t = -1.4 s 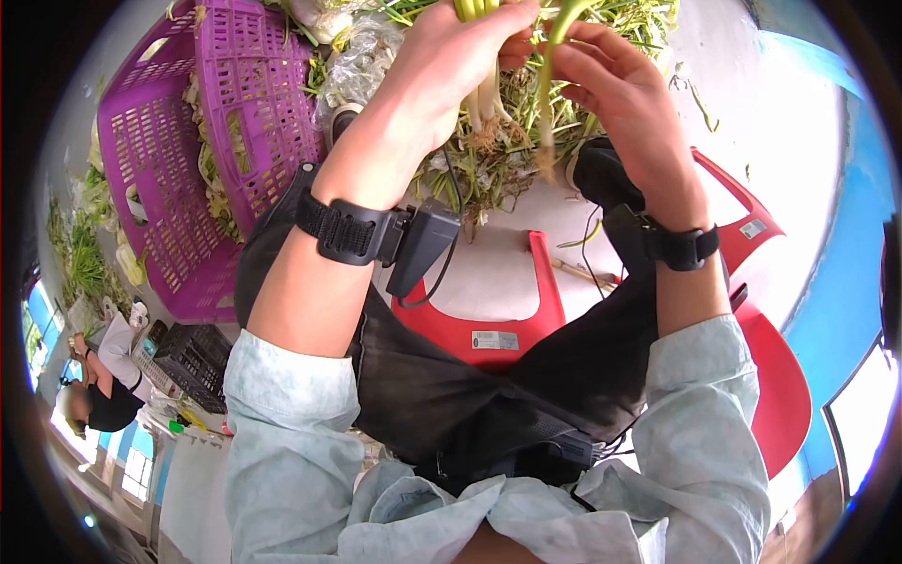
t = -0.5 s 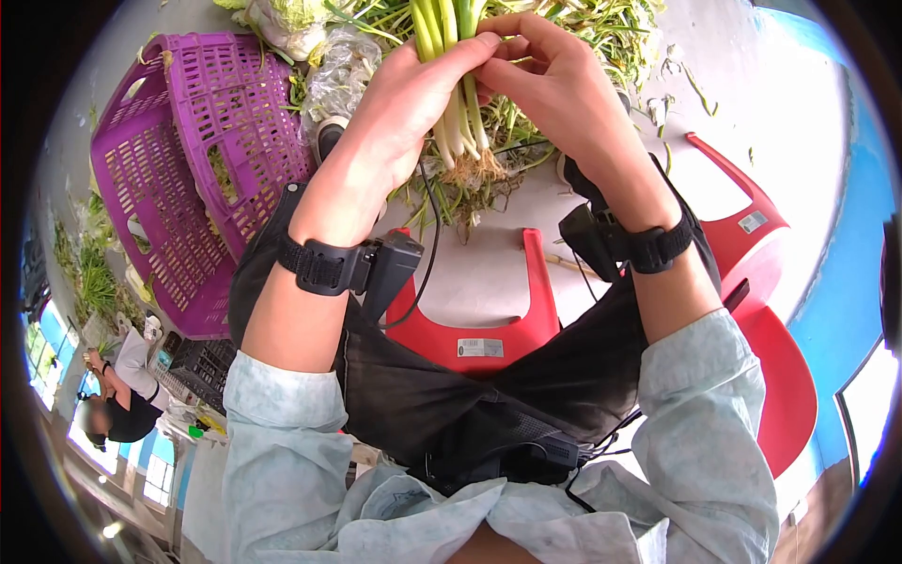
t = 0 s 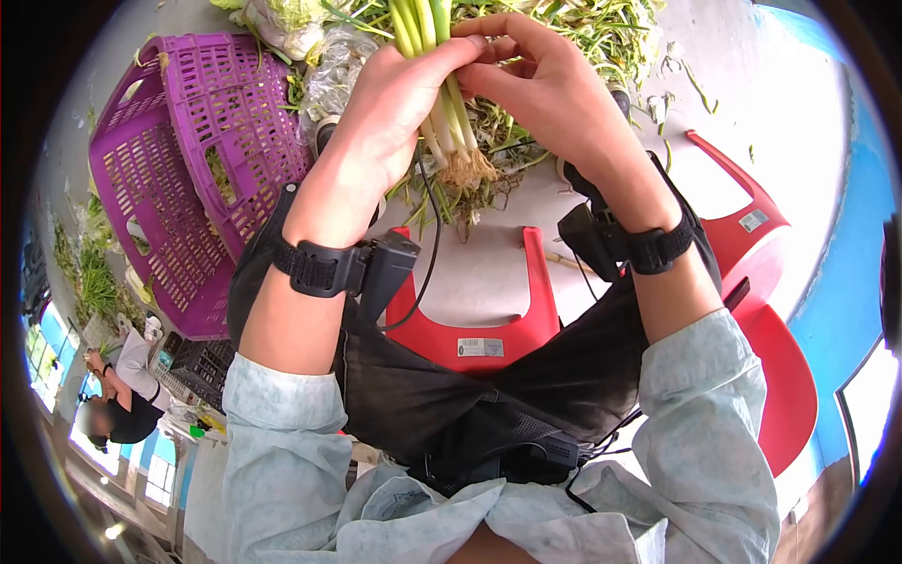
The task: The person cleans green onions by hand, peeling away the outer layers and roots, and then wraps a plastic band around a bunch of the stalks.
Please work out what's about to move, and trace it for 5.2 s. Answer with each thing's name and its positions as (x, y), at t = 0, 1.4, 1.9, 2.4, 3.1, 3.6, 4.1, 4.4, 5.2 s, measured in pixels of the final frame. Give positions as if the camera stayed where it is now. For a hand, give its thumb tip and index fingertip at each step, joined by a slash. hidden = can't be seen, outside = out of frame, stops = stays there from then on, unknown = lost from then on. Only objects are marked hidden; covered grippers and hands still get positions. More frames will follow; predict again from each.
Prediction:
bunch of green onions: (434, 78) (406, 69) (403, 65) (403, 65) (405, 66) (403, 70) (393, 72) (395, 71) (385, 68)
left hand: (469, 42)/(480, 36) (456, 19)/(459, 8) (435, 14)/(447, 6) (427, 12)/(443, 8) (427, 19)/(435, 11) (423, 21)/(430, 15) (416, 22)/(421, 16) (410, 22)/(418, 14) (400, 18)/(408, 11)
right hand: (468, 72)/(468, 40) (458, 108)/(464, 70) (457, 103)/(463, 71) (457, 110)/(464, 79) (475, 123)/(462, 87) (487, 119)/(458, 94) (484, 112)/(453, 96) (486, 115)/(463, 95) (495, 107)/(465, 96)

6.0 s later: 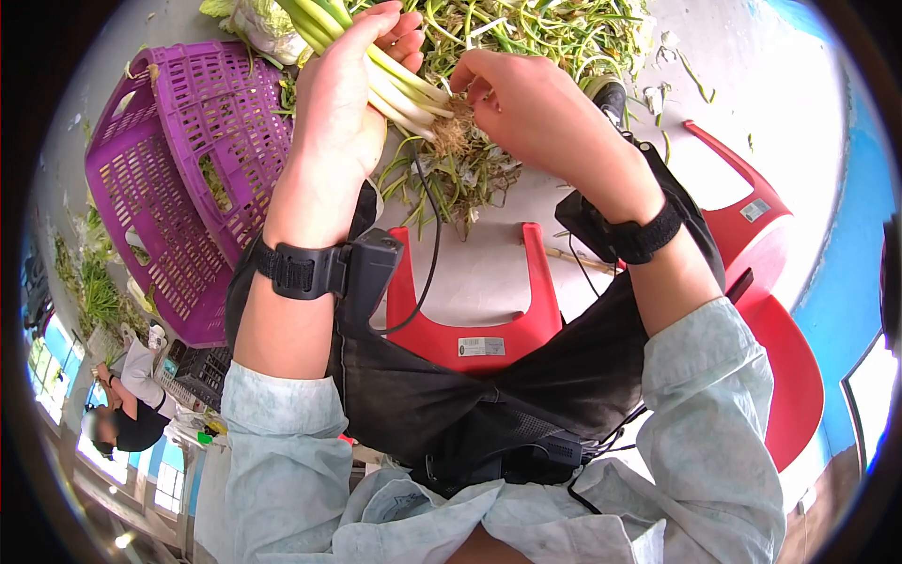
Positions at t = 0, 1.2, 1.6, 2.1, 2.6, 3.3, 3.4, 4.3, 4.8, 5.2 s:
bunch of green onions: (371, 68) hidden (372, 68) (373, 67) (369, 70) (329, 72) (325, 70) (384, 96) (368, 76) (398, 78)
single thin green onion: hidden hidden hidden hidden hidden hidden hidden (545, 4) (400, 68) hidden
right hand: (488, 95)/(467, 84) (486, 100)/(478, 96) (483, 98)/(474, 101) (490, 96)/(474, 96) (493, 106)/(492, 106) (553, 81)/(554, 68) (552, 74)/(554, 57) (616, 37)/(622, 64) (483, 139)/(502, 133) (483, 116)/(475, 90)

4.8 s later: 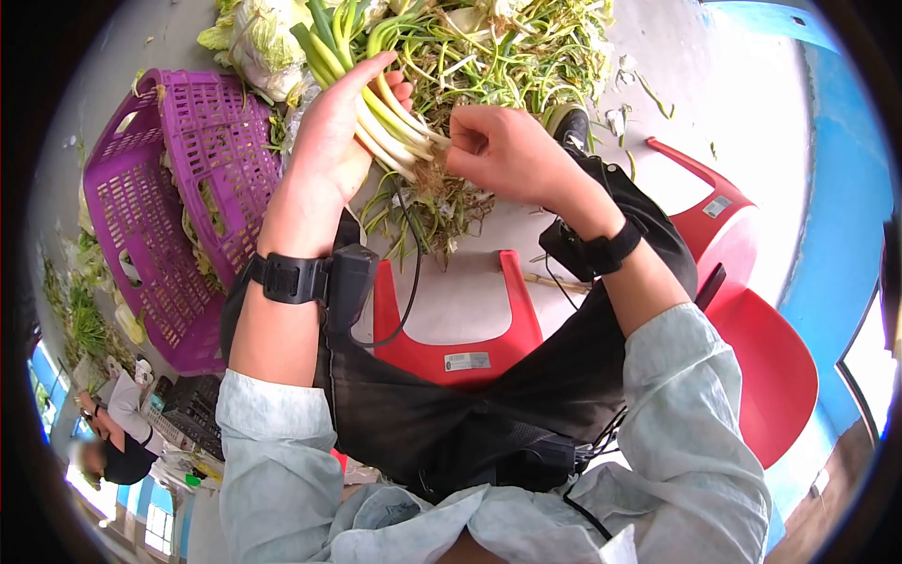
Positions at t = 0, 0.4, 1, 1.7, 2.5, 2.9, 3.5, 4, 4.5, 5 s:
bunch of green onions: (361, 106) (386, 107) (382, 104) (383, 108) (380, 108) (377, 109) (372, 107) stops
left hand: (381, 58)/(393, 61) (411, 66)/(413, 75) (401, 54)/(406, 72) (427, 75)/(435, 69) (422, 76)/(427, 73) (417, 72)/(421, 69) (410, 71)/(415, 67) (401, 68)/(405, 60) stops
right hand: (457, 157)/(473, 152) (456, 137)/(449, 116) (418, 169)/(442, 155) (421, 173)/(436, 159) (448, 177)/(449, 164) (467, 162)/(462, 159) (459, 174)/(470, 161) (459, 160)/(468, 156) (480, 142)/(474, 145) (474, 154)/(468, 152)

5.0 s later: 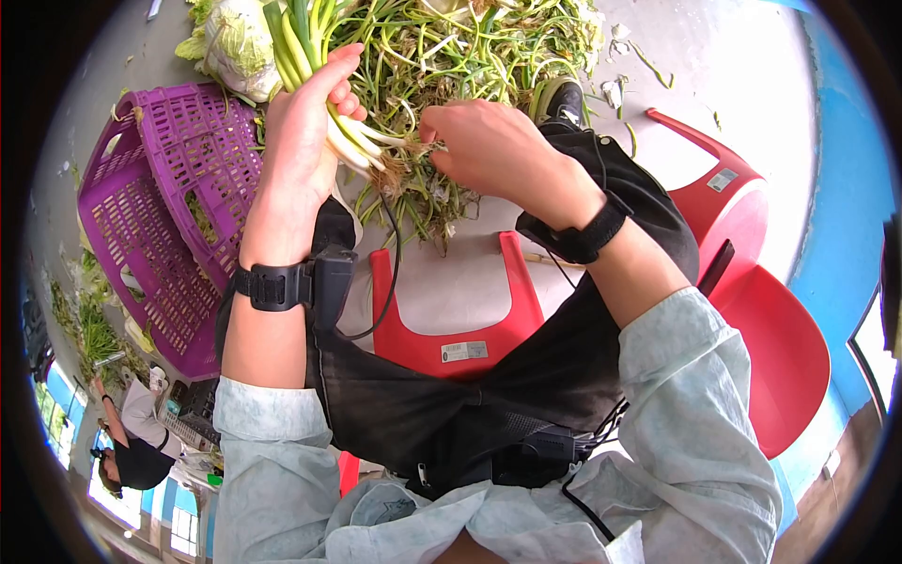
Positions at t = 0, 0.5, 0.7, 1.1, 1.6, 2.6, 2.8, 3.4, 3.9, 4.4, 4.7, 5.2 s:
bunch of green onions: (324, 104) (325, 104) (326, 104) (328, 107) (330, 112) (308, 107) (315, 113) (315, 117) (311, 115) (332, 91) (369, 95) (427, 82)
single thin green onion: hidden hidden hidden hidden hidden hidden hidden (511, 98) (354, 83) (370, 103) hidden hidden
right hand: (447, 139)/(442, 137) (447, 135)/(443, 135) (448, 135)/(444, 135) (447, 133)/(437, 137) (469, 161)/(458, 152) (489, 83)/(507, 75) (488, 82)/(507, 79) (506, 84)/(505, 84) (381, 135)/(377, 124) (434, 135)/(426, 127) (422, 62)/(418, 70) (387, 76)/(398, 76)

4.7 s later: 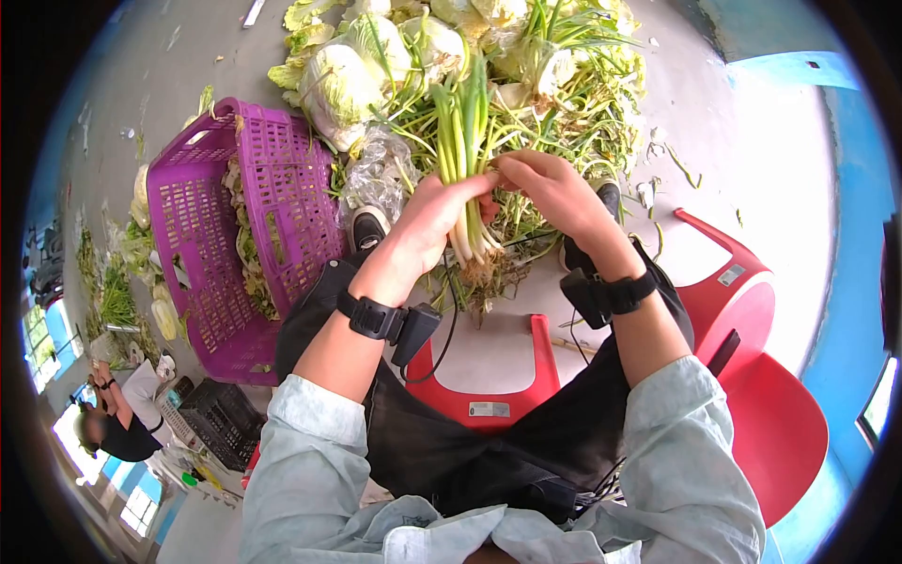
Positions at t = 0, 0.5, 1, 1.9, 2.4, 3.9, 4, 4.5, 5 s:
bunch of green onions: (464, 186) (507, 184) (509, 180) (368, 148) (288, 155) (197, 239) (201, 237) (241, 209) (394, 155)
clear plastic band: hidden hidden hidden hidden hidden hidden hidden (370, 184) (471, 157)
left hand: (491, 179)/(494, 180) (521, 220)/(511, 195) (516, 211)/(499, 191) (405, 114)/(397, 140) (292, 108)/(293, 127) (162, 205)/(171, 216) (163, 202)/(172, 213) (215, 158)/(221, 170) (431, 145)/(432, 157)
right hand: (507, 169)/(500, 172) (482, 176)/(485, 174) (492, 155)/(487, 164) (590, 86)/(582, 95) (552, 84)/(552, 100) (373, 195)/(372, 196) (373, 191)/(372, 194) (374, 170)/(382, 171) (508, 137)/(501, 122)

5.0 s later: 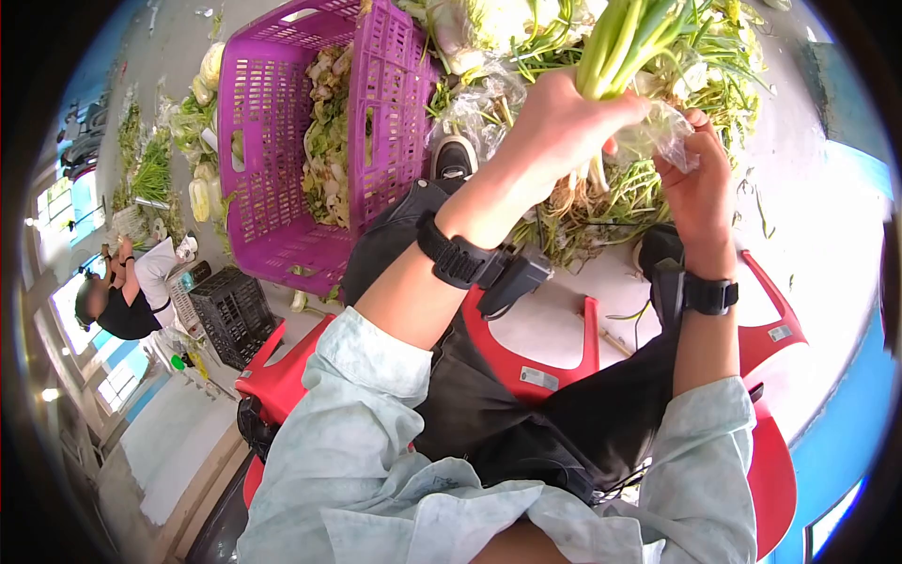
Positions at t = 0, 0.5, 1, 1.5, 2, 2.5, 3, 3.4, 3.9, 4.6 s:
bunch of green onions: (598, 96) (629, 137) (594, 109) (585, 113) (598, 119) (593, 113) (592, 103) (588, 88) (571, 83) (559, 77)
clear plastic band: (660, 134) (673, 158) (667, 131) (667, 122) (680, 123) (669, 111) (651, 102) (633, 87) (616, 82) (603, 80)
left hand: (649, 107)/(632, 116) (670, 155)/(657, 150) (641, 114)/(625, 114) (634, 123)/(613, 122) (648, 144)/(623, 133) (641, 131)/(634, 126) (622, 90)/(630, 96) (591, 58)/(584, 63) (578, 41)/(557, 62) (571, 36)/(554, 63)
right hand: (688, 131)/(685, 114) (698, 121)/(694, 110) (713, 113)/(700, 96) (722, 103)/(716, 94) (731, 109)/(727, 99) (737, 108)/(725, 93) (687, 110)/(674, 93) (639, 136)/(643, 111) (666, 122)/(639, 107) (635, 142)/(616, 122)

